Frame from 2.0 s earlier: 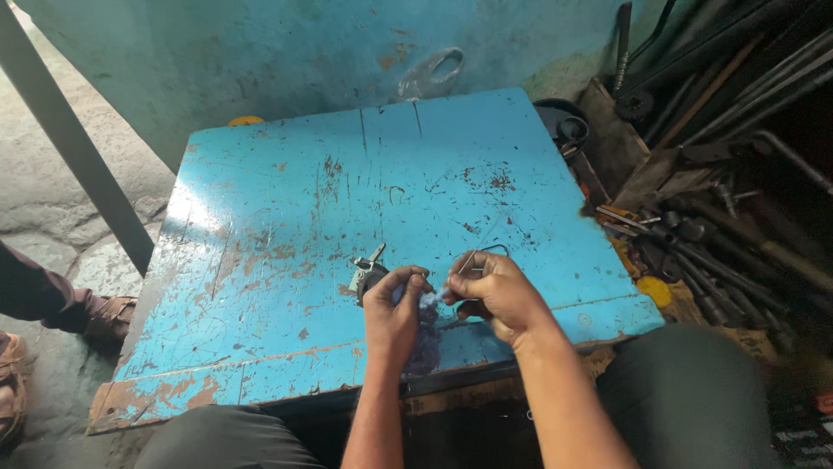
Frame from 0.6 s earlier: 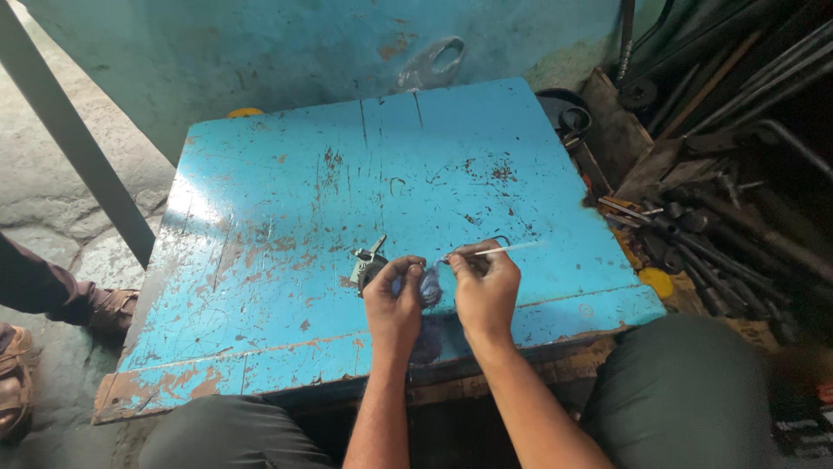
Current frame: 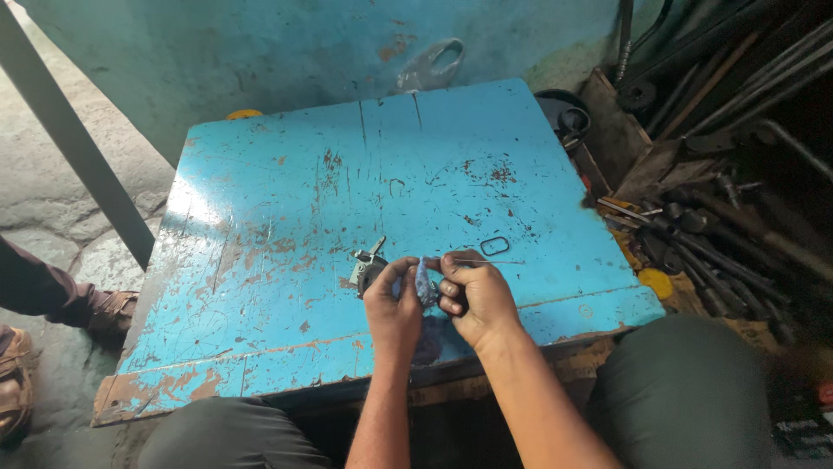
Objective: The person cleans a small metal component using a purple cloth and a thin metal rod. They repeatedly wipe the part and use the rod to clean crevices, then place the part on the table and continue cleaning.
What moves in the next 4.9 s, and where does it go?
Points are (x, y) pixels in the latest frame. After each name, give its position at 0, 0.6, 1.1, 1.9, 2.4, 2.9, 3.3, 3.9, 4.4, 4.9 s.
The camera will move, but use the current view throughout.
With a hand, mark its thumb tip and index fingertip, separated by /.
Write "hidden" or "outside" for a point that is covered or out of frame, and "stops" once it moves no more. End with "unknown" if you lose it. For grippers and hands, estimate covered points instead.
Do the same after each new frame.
thin metal rod: (476, 261) (483, 253) (485, 244) (490, 237) (461, 267) (490, 239) (521, 216) (469, 250) (471, 249) (467, 257)
left hand: (414, 266)/(418, 262) (417, 267)/(421, 263) (425, 273)/(426, 266) (430, 278)/(429, 261) (426, 272)/(423, 258) (425, 273)/(425, 258) (410, 266)/(415, 262) stops
right hand: (446, 257)/(449, 255) (443, 257)/(448, 260) (445, 260)/(448, 262) (449, 259)/(451, 261) (443, 266)/(442, 266) (449, 250)/(451, 252) (479, 231)/(480, 231) (429, 260)/(427, 258) stops

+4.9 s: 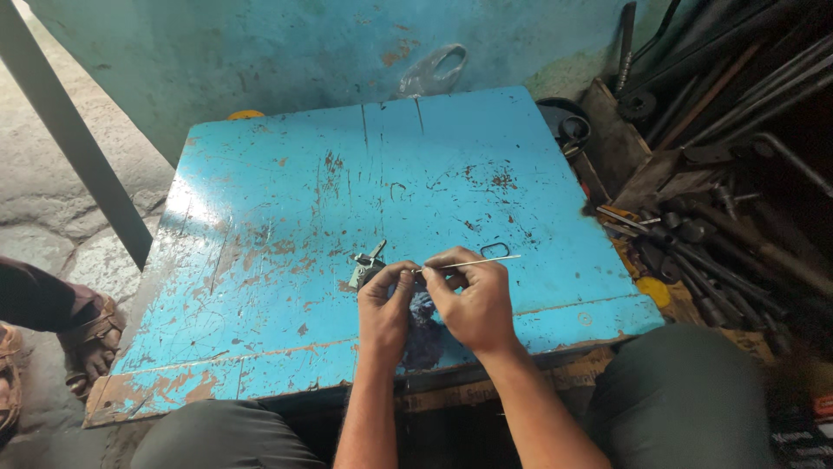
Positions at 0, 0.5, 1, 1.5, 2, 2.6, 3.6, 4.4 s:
thin metal rod: (469, 263) (473, 267) (481, 260) (478, 259) (467, 257) (475, 257) (445, 272) (464, 280)
left hand: (412, 273)/(419, 271) (414, 274)/(421, 270) (426, 280)/(422, 270) (425, 280)/(421, 270) (418, 277)/(406, 250) (417, 276)/(416, 265) (404, 270)/(402, 259) (413, 271)/(409, 263)

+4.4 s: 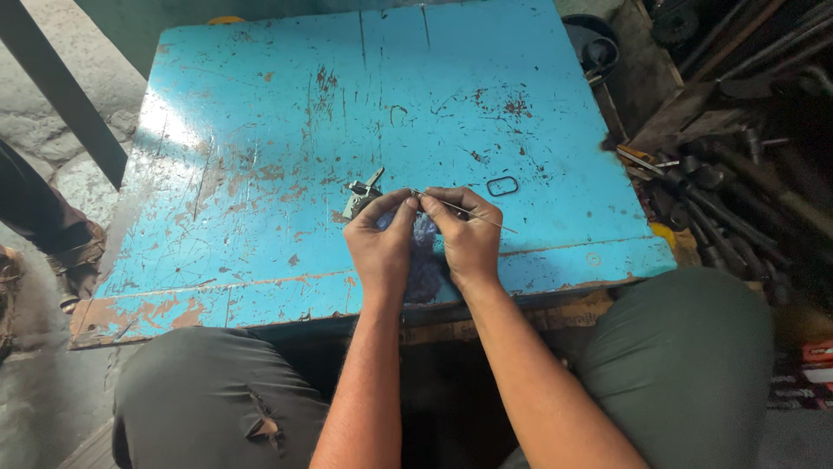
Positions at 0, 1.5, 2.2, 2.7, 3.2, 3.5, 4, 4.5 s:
thin metal rod: (466, 212) (465, 208) (486, 204) (482, 199) (487, 205) (498, 196) stops
left hand: (411, 199)/(408, 192) (426, 211)/(415, 201) (412, 196)/(405, 185) (424, 201)/(417, 196) (433, 206)/(429, 197) stops
right hand: (427, 200)/(427, 193) (452, 200)/(451, 202) (435, 191)/(436, 193) (442, 202)/(441, 201) (449, 204)/(452, 204) (453, 205)/(455, 203) stops

